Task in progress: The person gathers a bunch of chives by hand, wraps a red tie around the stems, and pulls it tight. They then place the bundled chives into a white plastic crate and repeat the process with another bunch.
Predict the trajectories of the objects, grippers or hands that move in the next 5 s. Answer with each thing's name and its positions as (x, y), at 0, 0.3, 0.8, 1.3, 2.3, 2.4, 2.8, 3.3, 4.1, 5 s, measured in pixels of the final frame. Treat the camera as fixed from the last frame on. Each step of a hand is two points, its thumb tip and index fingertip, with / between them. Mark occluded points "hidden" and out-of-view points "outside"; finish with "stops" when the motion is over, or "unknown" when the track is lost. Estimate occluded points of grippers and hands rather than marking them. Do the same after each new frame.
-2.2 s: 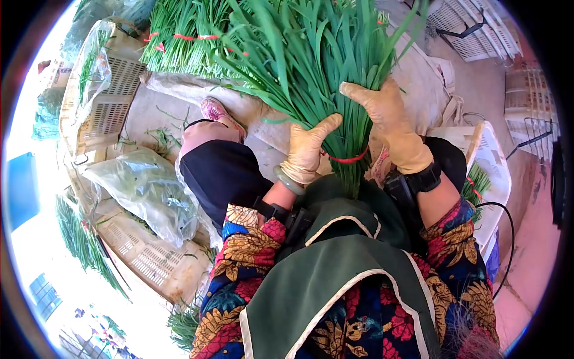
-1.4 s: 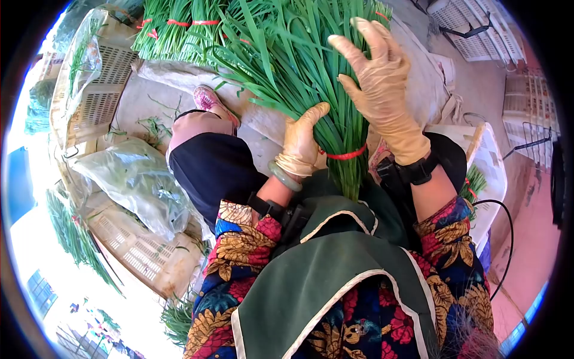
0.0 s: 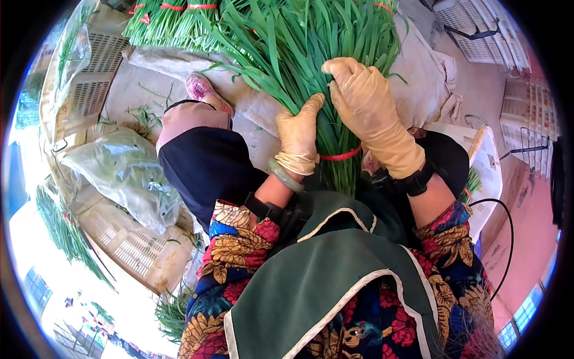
chive bunch with red tie: (321, 76) (326, 82) (333, 86) (323, 83) (318, 76) (316, 75) (321, 81) (323, 85) (326, 79) (329, 93)
thin chive stalk with flower bud: hidden hidden hidden hidden (332, 130) (334, 137) (344, 102) (326, 120) hidden (359, 95)
left hand: (322, 97)/(314, 87) (328, 102)/(323, 94) (333, 106)/(329, 99) (323, 98)/(319, 92) (312, 99)/(310, 93) (310, 96)/(309, 92) (326, 101)/(323, 93) (328, 104)/(324, 98) (325, 101)/(322, 97) (339, 112)/(335, 101)
right hand: (337, 80)/(331, 65) (343, 66)/(347, 49) (340, 61)/(343, 61) (344, 65)/(346, 66) (329, 115)/(319, 106) (330, 123)/(318, 113) (342, 103)/(332, 91) (337, 117)/(331, 111) (339, 131)/(335, 125) (352, 91)/(344, 94)

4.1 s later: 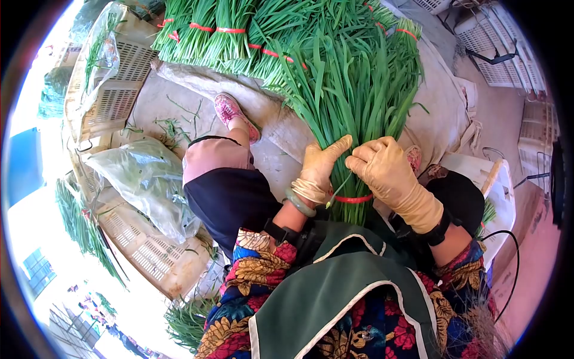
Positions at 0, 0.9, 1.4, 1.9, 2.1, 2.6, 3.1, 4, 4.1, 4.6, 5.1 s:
chive bunch with red tie: (352, 117) (353, 131) (354, 138) (350, 139) (351, 142) (353, 139) (356, 131) (340, 96) (347, 99) (367, 91) (358, 93)
thin chive stalk with flower bud: hidden (381, 134) (375, 137) (352, 153) (345, 182) (380, 129) (357, 95) hidden hidden hidden hidden
left hand: (349, 138)/(347, 133) (361, 151)/(359, 139) (363, 156)/(360, 141) (358, 154)/(354, 145) (355, 154)/(352, 148) (357, 152)/(354, 143) (360, 151)/(364, 141) (328, 114)/(331, 103) (341, 122)/(338, 105) (319, 124)/(323, 117) (368, 165)/(369, 137)
right hand: (360, 169)/(357, 164) (375, 130)/(367, 132) (370, 131)/(362, 134) (363, 157)/(358, 152) (356, 169)/(353, 166) (385, 126)/(380, 119) (359, 115)/(353, 110) (382, 134)/(369, 145) (383, 141)/(369, 148) (399, 127)/(380, 124) (396, 120)/(387, 130)

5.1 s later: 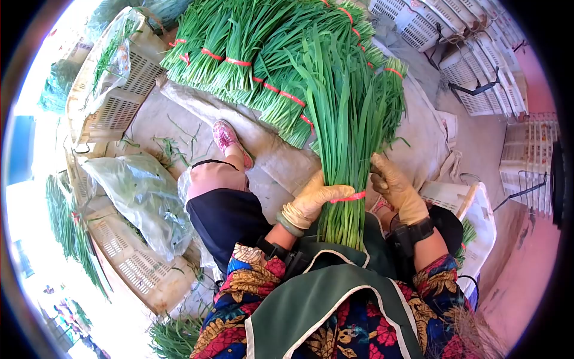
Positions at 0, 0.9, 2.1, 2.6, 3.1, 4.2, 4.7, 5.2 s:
chive bunch with red tie: (345, 130) (356, 143) (367, 145) (368, 142) (359, 151) (347, 153) (340, 159) (333, 158)
thin chive stalk with flower bud: hidden (362, 149) (394, 125) (363, 175) (364, 176) (366, 140) (354, 162) (343, 227)
left hand: (350, 191)/(352, 168) (361, 188)/(341, 153) (357, 187)/(351, 160) (351, 188)/(355, 171) (338, 173)/(345, 167) (352, 173)/(339, 159) (342, 167)/(331, 162) (329, 167)/(328, 167)
right hand: (376, 154)/(369, 162) (369, 160)/(372, 143) (395, 149)/(398, 135) (370, 181)/(373, 167) (371, 179)/(375, 169) (364, 156)/(370, 153) (354, 173)/(355, 169) (328, 210)/(327, 206)

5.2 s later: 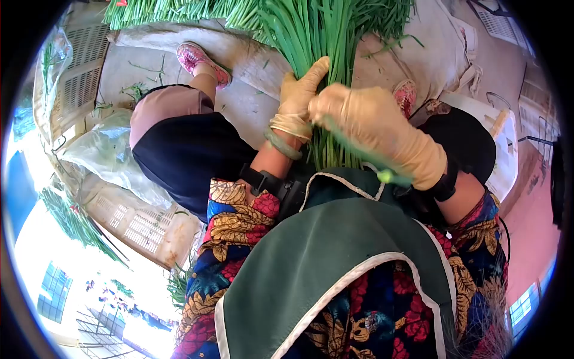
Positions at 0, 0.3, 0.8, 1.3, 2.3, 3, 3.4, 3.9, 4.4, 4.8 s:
chive bunch with red tie: (325, 49) (325, 45) (295, 39) (222, 33) (244, 2) (343, 31) (332, 35) (341, 43) (341, 37) (345, 35)
thin chive stalk with flower bud: (350, 144) (321, 145) (107, 124) hidden hidden hidden hidden hidden hidden hidden
left hand: (320, 60)/(320, 62) (325, 59)/(328, 61) (306, 63)/(310, 62) (229, 56)/(235, 53) (275, 56)/(255, 30) (345, 55)/(327, 31) (347, 61)/(318, 35) (360, 72)/(335, 45) (357, 68)/(333, 43) (356, 66)/(336, 45)
right hand: (323, 119)/(321, 113) (326, 147)/(323, 139) (321, 53)/(308, 66) unknown

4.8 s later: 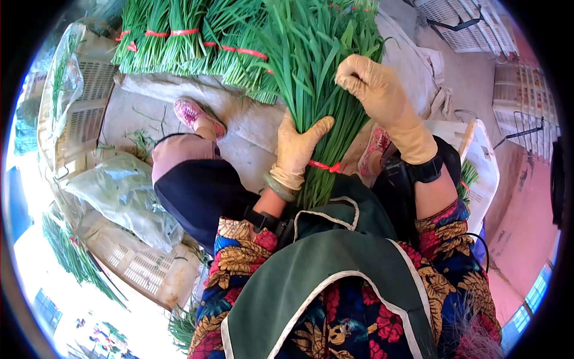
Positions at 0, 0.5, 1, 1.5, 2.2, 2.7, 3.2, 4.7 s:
chive bunch with red tie: (320, 94) (325, 87) (317, 70) (314, 79) (297, 81) (318, 84) (308, 85) (300, 100)
left hand: (330, 120)/(314, 103) (324, 117)/(313, 101) (324, 114)/(312, 95) (294, 104)/(284, 89) (280, 98)/(276, 88) (299, 102)/(289, 88) (292, 103)/(288, 92) (302, 112)/(301, 99)
right hand: (340, 79)/(346, 78) (382, 62)/(390, 63) (335, 74)/(333, 61) (342, 76)/(341, 64) (336, 95)/(353, 70) (346, 79)/(349, 65) (360, 57)/(376, 46) (311, 95)/(306, 84)

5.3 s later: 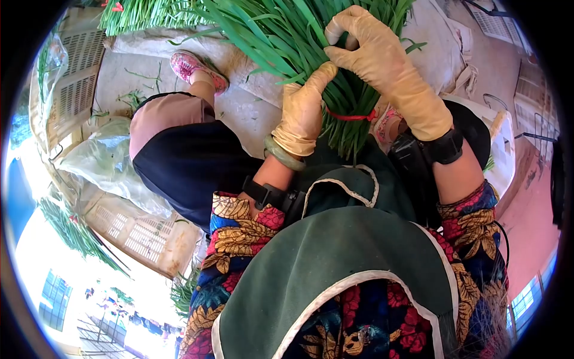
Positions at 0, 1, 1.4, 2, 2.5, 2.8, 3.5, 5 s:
left hand: (331, 69)/(329, 54) (328, 71)/(337, 67) (327, 68)/(334, 61) (332, 64)/(338, 62) (322, 64)/(329, 63) (323, 68)/(329, 62) (323, 68)/(330, 62) (321, 64)/(322, 55)
right hand: (332, 48)/(337, 35) (344, 66)/(333, 54) (337, 58)/(336, 52) (336, 41)/(337, 36) (337, 45)/(341, 41) (344, 66)/(336, 48) (349, 65)/(335, 45) (355, 82)/(356, 75)

